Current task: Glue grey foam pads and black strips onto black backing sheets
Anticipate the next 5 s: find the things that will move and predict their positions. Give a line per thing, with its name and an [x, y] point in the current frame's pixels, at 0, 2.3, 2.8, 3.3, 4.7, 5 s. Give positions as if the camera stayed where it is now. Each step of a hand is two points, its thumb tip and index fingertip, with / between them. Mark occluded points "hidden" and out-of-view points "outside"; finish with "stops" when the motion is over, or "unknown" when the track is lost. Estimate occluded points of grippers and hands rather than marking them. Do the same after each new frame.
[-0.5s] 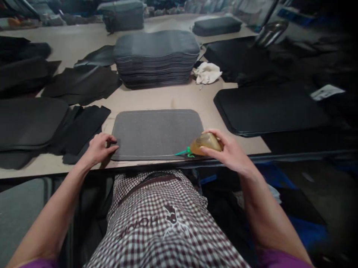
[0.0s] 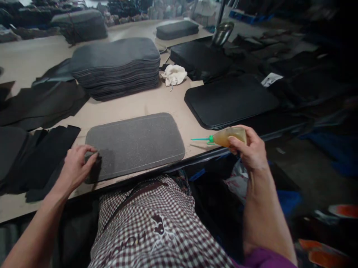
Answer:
glue bottle with green nozzle: [228, 137] [214, 134] stops
black fabric strip: hidden [40, 146] outside [129, 151] [158, 158] [156, 146]
left hand: [98, 156]/[97, 152] [14, 148]/[14, 151] outside [112, 170]/[115, 171] [148, 135]/[147, 138] [149, 119]/[148, 120]

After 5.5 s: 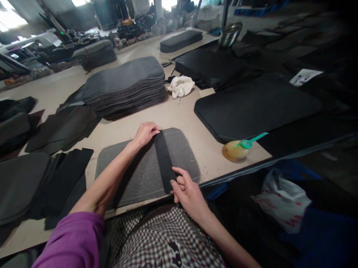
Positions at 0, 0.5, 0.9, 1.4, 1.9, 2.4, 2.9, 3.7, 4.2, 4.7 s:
black fabric strip: hidden hidden hidden hidden hidden hidden [65, 180] [3, 179] outside outside
left hand: [159, 132]/[157, 133] [159, 133]/[158, 133] [160, 133]/[161, 135] [162, 141]/[161, 135] [162, 141]/[161, 136] [143, 145]/[145, 140] [71, 181]/[75, 178] outside outside outside
right hand: [172, 180]/[171, 170] [172, 181]/[171, 171] [171, 183]/[172, 173] [172, 185]/[171, 173] [171, 186]/[169, 177] [172, 187]/[173, 182] [159, 188]/[161, 179] [158, 194]/[158, 184] [155, 195]/[155, 185] [147, 196]/[148, 186]

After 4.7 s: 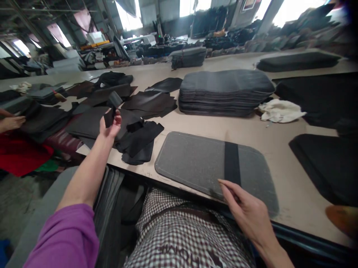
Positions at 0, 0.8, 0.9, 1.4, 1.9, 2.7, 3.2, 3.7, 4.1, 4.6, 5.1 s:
black fabric strip: [112, 107] [207, 179] [203, 187] [190, 172] [187, 158] [185, 156] [184, 157] [183, 156] [183, 159] [185, 153] [185, 153]
left hand: [114, 111]/[116, 112] [196, 177]/[194, 177] [191, 165]/[191, 167] [188, 143]/[185, 145] [190, 135]/[188, 134] [190, 135]/[190, 135] [190, 137]/[189, 138] [190, 141]/[187, 140] [190, 142]/[188, 138] [184, 131]/[184, 127] [180, 142]/[178, 143]
right hand: [223, 189]/[219, 182] [209, 169]/[201, 169] [202, 171]/[196, 172] [195, 177]/[199, 162] [190, 171]/[187, 166] [185, 170]/[183, 167] [181, 172]/[181, 170] [180, 177]/[178, 177] [176, 185]/[174, 184] [292, 210]/[286, 228] outside

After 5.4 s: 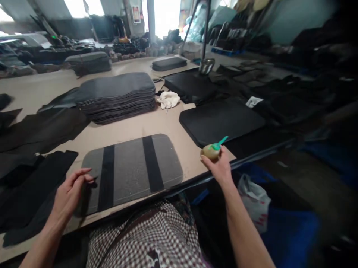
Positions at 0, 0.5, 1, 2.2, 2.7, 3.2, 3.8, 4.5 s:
glue bottle with green nozzle: [210, 152] [241, 150] [243, 146] stops
black backing sheet with printed text: [221, 119] [221, 119] [220, 122] [204, 132] [200, 141] [139, 163] [112, 172] [128, 170]
left hand: [88, 172]/[91, 169] [187, 142]/[184, 133] [196, 131]/[194, 132] [178, 152]/[175, 151] [177, 138]/[174, 135] [110, 141]/[106, 136] [54, 165]/[54, 161] [90, 174]/[78, 164]
right hand: [203, 156]/[218, 145] [232, 149]/[249, 146] [237, 148]/[255, 143] [196, 144]/[194, 141] [184, 160]/[184, 154] [221, 156]/[204, 157] [172, 153]/[171, 154] [170, 153]/[175, 154]

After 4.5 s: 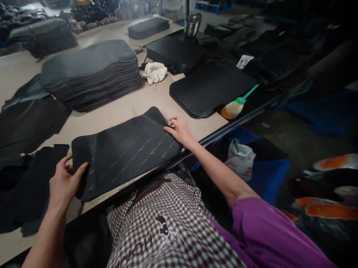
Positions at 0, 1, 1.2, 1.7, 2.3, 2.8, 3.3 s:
black backing sheet with printed text: [126, 153] [126, 154] [127, 153] [120, 156] [120, 158] [119, 158] [113, 160]
left hand: [87, 164]/[70, 157] [86, 166]/[69, 159] [86, 165]/[69, 159] [80, 164]/[71, 156] [85, 167]/[75, 158] [85, 168]/[75, 159] [86, 167]/[80, 157]
right hand: [164, 128]/[169, 129] [164, 128]/[168, 129] [164, 128]/[168, 129] [163, 129]/[169, 130] [163, 130]/[170, 129] [163, 130]/[170, 129] [161, 130]/[162, 117]

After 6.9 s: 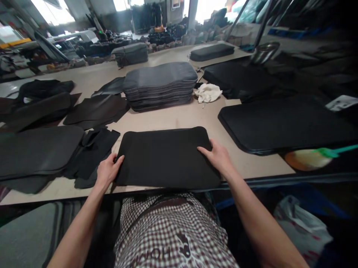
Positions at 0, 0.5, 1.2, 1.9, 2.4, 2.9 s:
glue bottle with green nozzle: [308, 159] [308, 159] [308, 159] [308, 159] [238, 152] [166, 145]
left hand: [122, 157]/[119, 160] [122, 156]/[115, 153] [121, 157]/[117, 149] [170, 174]/[173, 159] [171, 176]/[172, 159] [166, 170]/[165, 154]
right hand: [199, 147]/[203, 141] [200, 144]/[210, 134] [239, 156]/[243, 148] [289, 165]/[339, 171] unknown

